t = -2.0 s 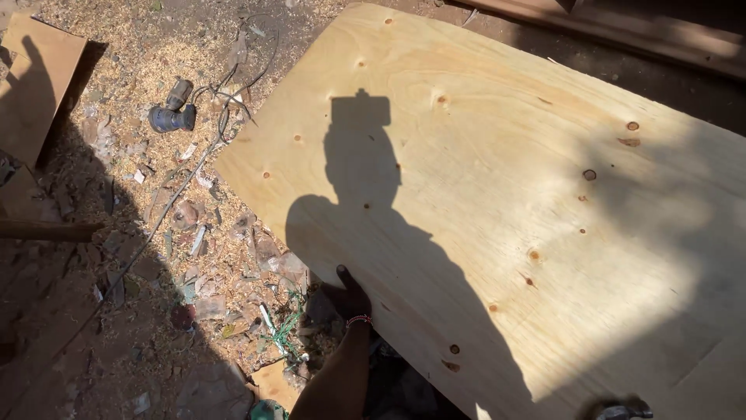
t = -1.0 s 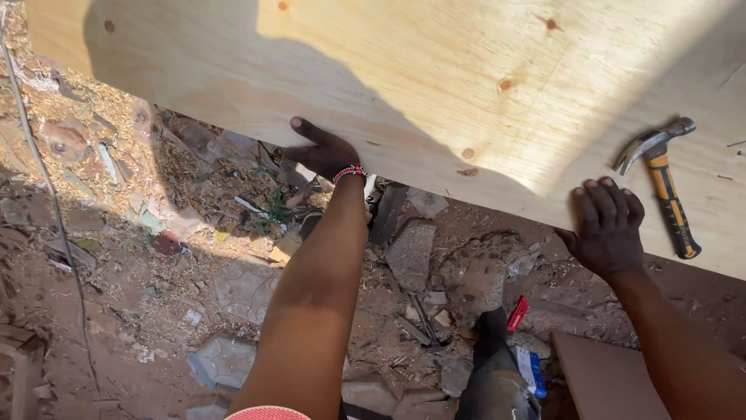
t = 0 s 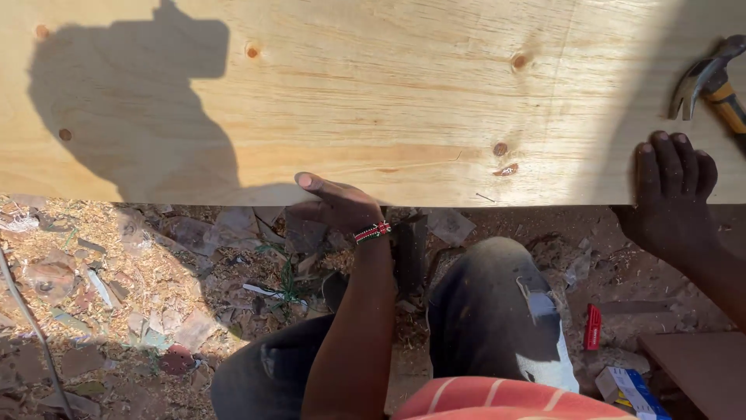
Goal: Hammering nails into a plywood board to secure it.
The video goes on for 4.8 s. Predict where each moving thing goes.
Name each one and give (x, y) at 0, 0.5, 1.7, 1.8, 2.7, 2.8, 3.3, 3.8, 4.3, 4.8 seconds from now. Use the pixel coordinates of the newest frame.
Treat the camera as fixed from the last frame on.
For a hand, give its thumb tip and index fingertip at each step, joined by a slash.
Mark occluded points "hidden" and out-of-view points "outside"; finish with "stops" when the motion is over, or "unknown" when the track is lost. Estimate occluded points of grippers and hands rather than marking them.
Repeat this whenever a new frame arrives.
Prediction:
claw hammer with yellow and black handle: (725, 103) (725, 103) (725, 103) (725, 103) (725, 103) (725, 103) (725, 103) (728, 136) (731, 176) (621, 238)
left hand: (303, 183)/(294, 211) (303, 178)/(283, 200) (326, 161)/(321, 145) (324, 162)/(319, 148) (332, 177)/(263, 169) (361, 186)/(282, 191) (493, 199)/(493, 142) (481, 192)/(490, 144) stops
right hand: (618, 195)/(645, 147) (609, 206)/(643, 156) (542, 221)/(527, 177) (541, 195)/(517, 157) (495, 179)/(501, 105) (497, 179)/(505, 107) (510, 175)/(511, 106) (675, 109)/outside (735, 194)/(703, 183) (603, 265)/(620, 254)

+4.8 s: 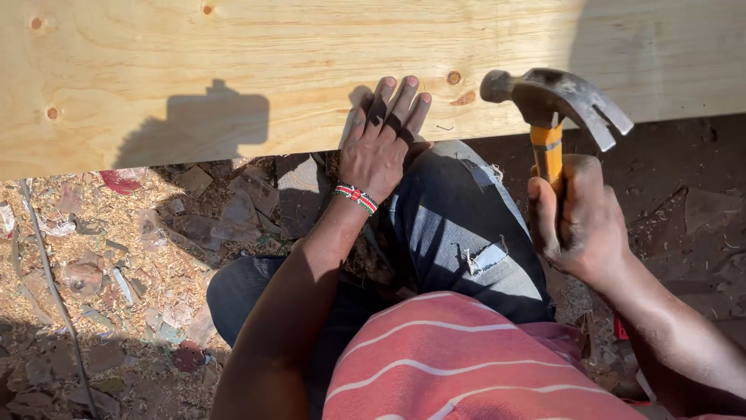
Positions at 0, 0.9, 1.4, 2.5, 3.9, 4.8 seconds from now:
claw hammer with yellow and black handle: (549, 152) (556, 174) (514, 160) (620, 110) outside (621, 2)
left hand: (429, 142)/(426, 90) (439, 139)/(435, 88) (439, 138)/(441, 82) (437, 140)/(434, 91) (458, 115)/(445, 83) (447, 131)/(439, 122)
right hand: (534, 183)/(550, 168) (553, 209)/(552, 188) (543, 205)/(539, 166) (606, 137)/(609, 126) (556, 19)/outside (612, 24)/outside

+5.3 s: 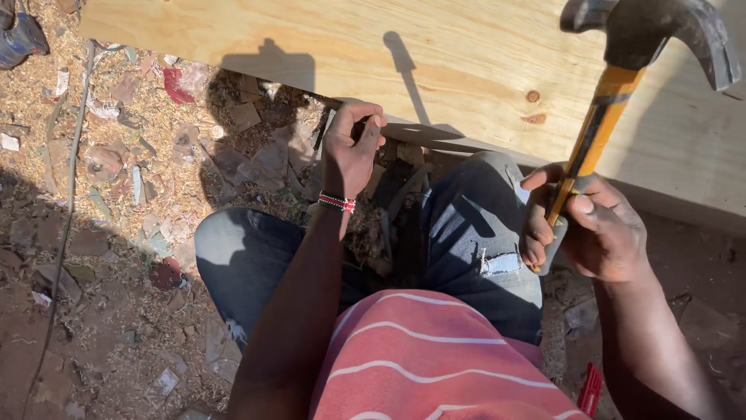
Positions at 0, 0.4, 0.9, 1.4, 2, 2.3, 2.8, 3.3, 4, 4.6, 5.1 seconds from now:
claw hammer with yellow and black handle: (600, 123) (502, 171) (475, 144) (459, 149) (509, 145) (510, 147) (484, 158) (472, 154) (471, 154) (483, 145) (539, 112)
small metal nail: (384, 118) (412, 112) (417, 108) (416, 112) (415, 118) (415, 118) (415, 118) (415, 118) (415, 118) hidden hidden
left hand: (381, 123)/(381, 114) (409, 111)/(414, 108) (412, 113)/(410, 110) (410, 118)/(409, 115) (326, 67)/(330, 88) (330, 75)/(309, 93) (328, 80)/(311, 103) (332, 84)/(310, 103) (333, 83)/(317, 101) (337, 77)/(323, 98) (337, 79)/(326, 102)
right hand: (591, 200)/(543, 173) (499, 225)/(492, 216) (478, 193)/(473, 184) (469, 194)/(480, 181) (501, 199)/(501, 191) (503, 199)/(502, 192) (487, 208)/(486, 198) (477, 207)/(482, 199) (477, 203)/(486, 198) (506, 177)/(529, 176) (517, 160)/(541, 162)

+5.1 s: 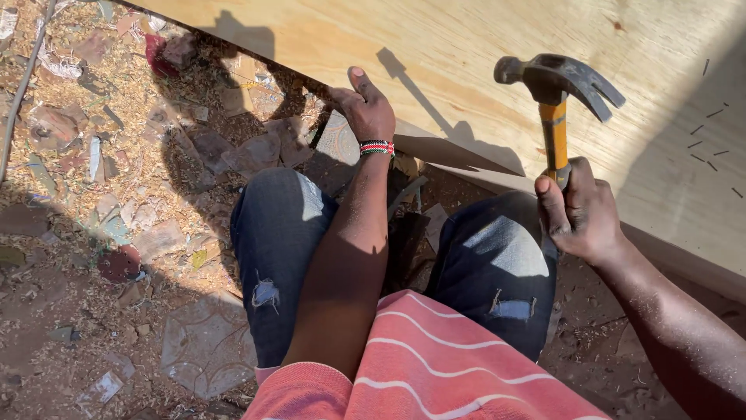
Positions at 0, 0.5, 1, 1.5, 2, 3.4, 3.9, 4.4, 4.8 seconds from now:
claw hammer with yellow and black handle: (556, 140) (521, 142) (669, 227) outside outside (702, 194) (522, 144) (498, 133) (495, 141)
small metal nail: hidden hidden hidden hidden (707, 127) (422, 105) (418, 109) (420, 107) (421, 113)
left hand: (351, 73)/(326, 92) (347, 81)/(319, 95) (341, 75)/(321, 93) (469, 73)/(468, 50) (684, 136)/(688, 127) (415, 109)/(417, 109) (411, 107)/(409, 110) (411, 107)/(415, 110) (415, 114)/(415, 111)
right hand: (530, 182)/(549, 186) (540, 192)/(549, 185) (645, 237)/(634, 242) (720, 199)/(728, 208) (732, 208)/(744, 209) (676, 184)/(704, 178) (517, 220)/(533, 153) (501, 210)/(509, 150) (502, 207)/(510, 152)

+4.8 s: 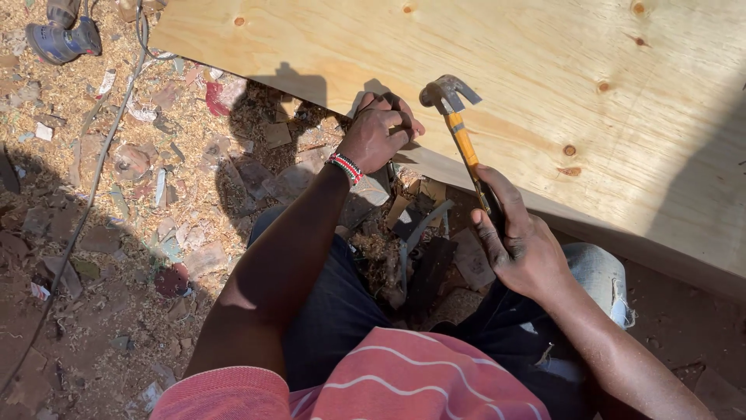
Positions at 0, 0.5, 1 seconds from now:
claw hammer with yellow and black handle: (466, 149) (463, 158) (487, 148)
left hand: (414, 134)/(415, 132) (395, 114)/(409, 110) (384, 114)/(411, 97)
right hand: (478, 210)/(482, 158) (478, 207)/(475, 160) (492, 221)/(496, 166)

